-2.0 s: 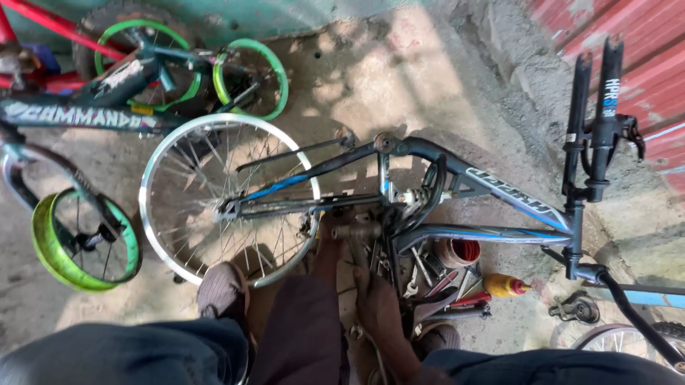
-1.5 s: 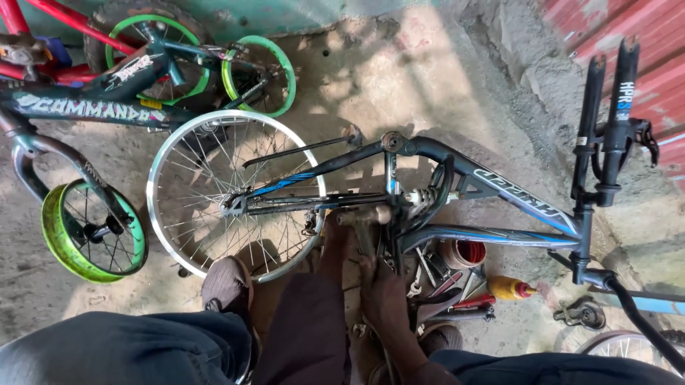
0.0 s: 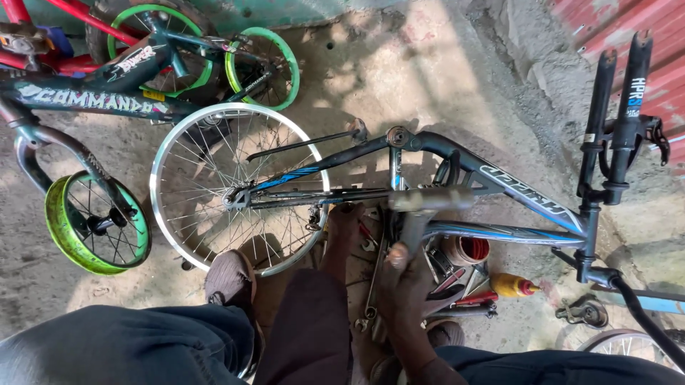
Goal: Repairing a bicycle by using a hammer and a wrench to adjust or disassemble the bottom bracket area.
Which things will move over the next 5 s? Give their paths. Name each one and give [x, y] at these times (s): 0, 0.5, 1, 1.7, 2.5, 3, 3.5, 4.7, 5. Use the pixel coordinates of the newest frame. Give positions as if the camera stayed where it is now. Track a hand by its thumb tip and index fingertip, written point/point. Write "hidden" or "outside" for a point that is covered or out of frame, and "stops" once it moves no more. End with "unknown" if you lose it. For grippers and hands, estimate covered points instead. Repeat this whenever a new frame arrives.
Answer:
ball-peen hammer with metal handle: [414, 227] [412, 219] [392, 228] [414, 228] [380, 248] [391, 233] [359, 253] [390, 240] [369, 245]
left hand: [359, 209]/[359, 215] [355, 209]/[353, 217] [362, 209]/[363, 217] [368, 230]/[370, 228] [359, 212]/[362, 230] [358, 218]/[365, 227] [336, 216]/[345, 216] [351, 215]/[360, 229] [355, 221]/[354, 217]
right hand: [391, 251]/[392, 251] [394, 246]/[392, 245] [388, 249]/[382, 263] [413, 240]/[396, 265] [392, 249]/[375, 277] [391, 247]/[376, 264] [360, 266]/[366, 288] [378, 267]/[379, 272] [369, 265]/[365, 290]

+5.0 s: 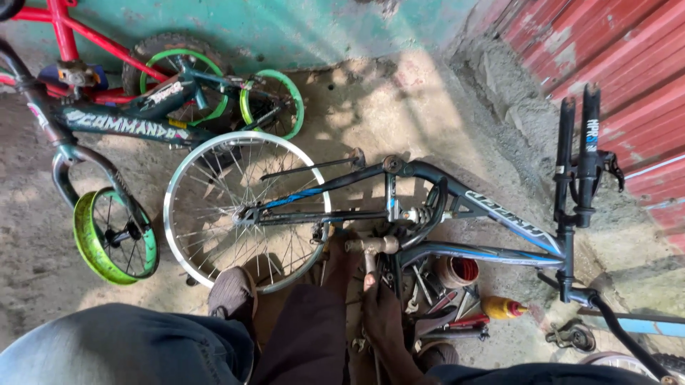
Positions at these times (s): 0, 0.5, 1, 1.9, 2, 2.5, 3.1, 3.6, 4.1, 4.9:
ball-peen hammer with metal handle: [370, 263] [376, 229] [385, 234] [376, 233] [377, 235] [402, 246] [412, 257] [384, 343] outside outside
silver locking pliers with thin metal piece: hidden hidden hidden hidden hidden hidden hidden [341, 267] [366, 256] [377, 254]
left hand: [356, 246]/[356, 242] [368, 244]/[360, 246] [360, 246]/[356, 254] [352, 246]/[353, 245] [352, 244]/[355, 249] [334, 240]/[345, 253] [348, 235]/[358, 251] [337, 230]/[349, 246] [363, 236]/[366, 234] [359, 170]/[374, 192]
right hand: [370, 281]/[365, 305] [383, 269]/[375, 285] [380, 272]/[374, 288] [368, 274]/[368, 291] [374, 272]/[376, 288] [379, 279]/[374, 289] [389, 280]/[376, 308] [350, 311]/[347, 340] [361, 288]/[371, 273] [368, 282]/[375, 271]

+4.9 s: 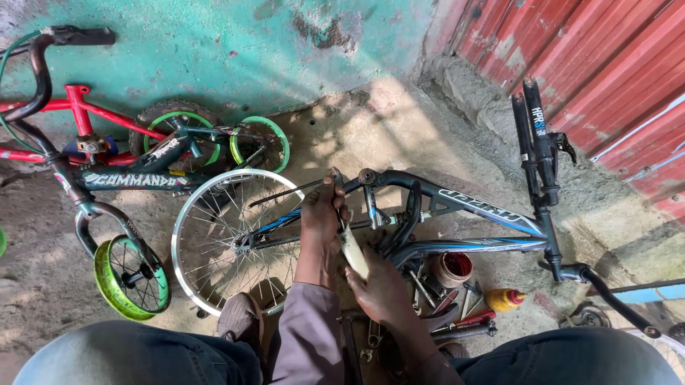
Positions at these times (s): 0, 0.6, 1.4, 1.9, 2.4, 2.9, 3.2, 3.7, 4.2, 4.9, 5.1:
ball-peen hammer with metal handle: [350, 340] [350, 340] [350, 340] [350, 340] [350, 340] [350, 340] [351, 330] [347, 305] [331, 215] [324, 193] [318, 224]
silver locking pliers with thin metal piece: [351, 246] [359, 246] [368, 240] [374, 234] [364, 233] [374, 251] [341, 246] hidden hidden hidden hidden
left hand: [324, 177]/[339, 193] [318, 176]/[331, 191] [317, 176]/[366, 191] [333, 182]/[372, 190] [336, 198]/[351, 212] [365, 225]/[372, 246] [346, 241]/[348, 248] [339, 243]/[349, 257] [358, 247]/[363, 257] [364, 248]/[367, 254] [362, 258]/[362, 254]
right hand: [346, 272]/[354, 262] [357, 263]/[361, 253] [363, 256]/[372, 247] [380, 260]/[382, 227] [362, 284]/[364, 271] [359, 282]/[366, 270] [356, 353]/[364, 353] [350, 335]/[357, 345] [378, 283]/[377, 276] [380, 257]/[391, 255] [361, 285]/[372, 284]

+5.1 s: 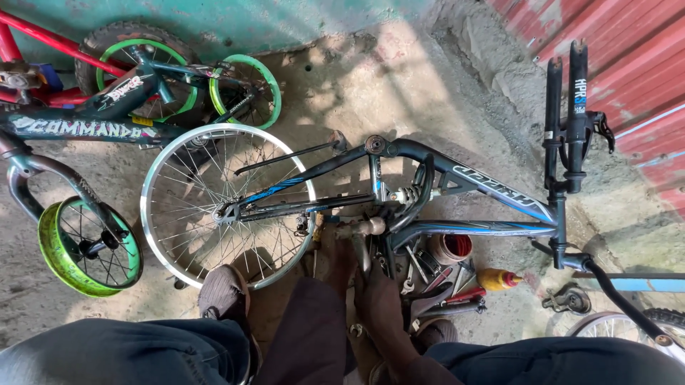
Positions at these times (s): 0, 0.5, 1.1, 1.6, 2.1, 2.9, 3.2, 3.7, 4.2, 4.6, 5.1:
ball-peen hammer with metal handle: [364, 250] [358, 249] [360, 257] [356, 257] [365, 258] [363, 250] [366, 249] [363, 252] [364, 250] [389, 249] [384, 251]
right hand: [360, 277]/[371, 274] [360, 274]/[372, 269] [360, 279]/[377, 264] [363, 285]/[372, 272] [364, 277]/[377, 261] [358, 277]/[369, 265] [360, 268]/[365, 271] [364, 266]/[364, 271] [359, 266]/[361, 278] [374, 264]/[371, 261] [374, 268]/[368, 270]

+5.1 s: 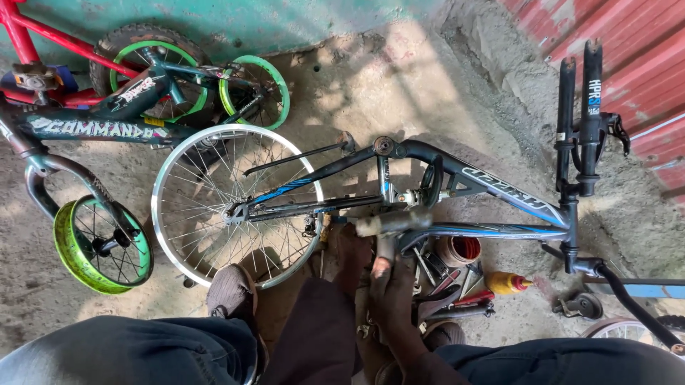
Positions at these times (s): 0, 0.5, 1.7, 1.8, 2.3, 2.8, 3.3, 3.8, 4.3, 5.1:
ball-peen hammer with metal handle: [386, 244] [394, 235] [390, 238] [393, 239] [408, 241] [407, 252] [403, 248] [370, 242] [398, 235] [362, 251]
silver locking pliers with thin metal piece: hidden hidden hidden hidden [367, 224] [370, 235] [359, 236] hidden hidden hidden
left hand: [364, 238]/[363, 239] [363, 222]/[363, 238] [371, 233]/[366, 227] [372, 237]/[362, 222] [365, 240]/[364, 230] [360, 214]/[366, 209] [364, 215]/[361, 206] [365, 237]/[360, 233] [366, 228]/[366, 230] [349, 228]/[352, 228]
right hand: [380, 264]/[374, 266] [384, 257]/[380, 269] [388, 255]/[376, 273] [392, 254]/[380, 274] [406, 253]/[392, 273] [391, 260]/[388, 269] [390, 258]/[386, 270] [369, 263]/[371, 274] [385, 256]/[387, 247] [360, 268]/[364, 278]

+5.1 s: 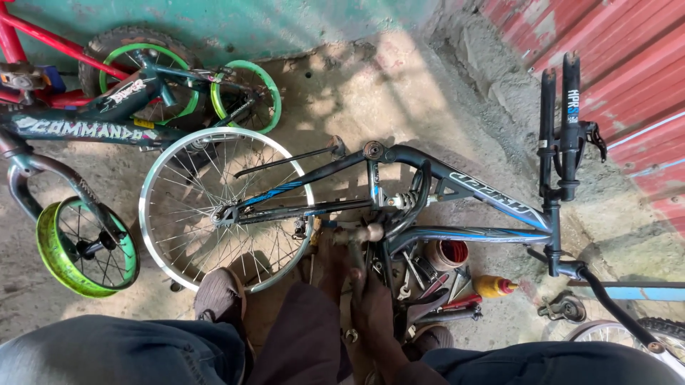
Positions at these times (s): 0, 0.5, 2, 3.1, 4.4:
ball-peen hammer with metal handle: [358, 257] [360, 261] [397, 243] [392, 255] [395, 252]
left hand: [344, 233]/[347, 234] [349, 235]/[350, 238] [362, 239]/[357, 234] [349, 166]/[360, 190] [345, 162]/[359, 170]
right hand: [355, 273]/[359, 283] [359, 274]/[358, 284] [397, 255]/[380, 273] [364, 268]/[370, 259] [366, 258]/[369, 256]

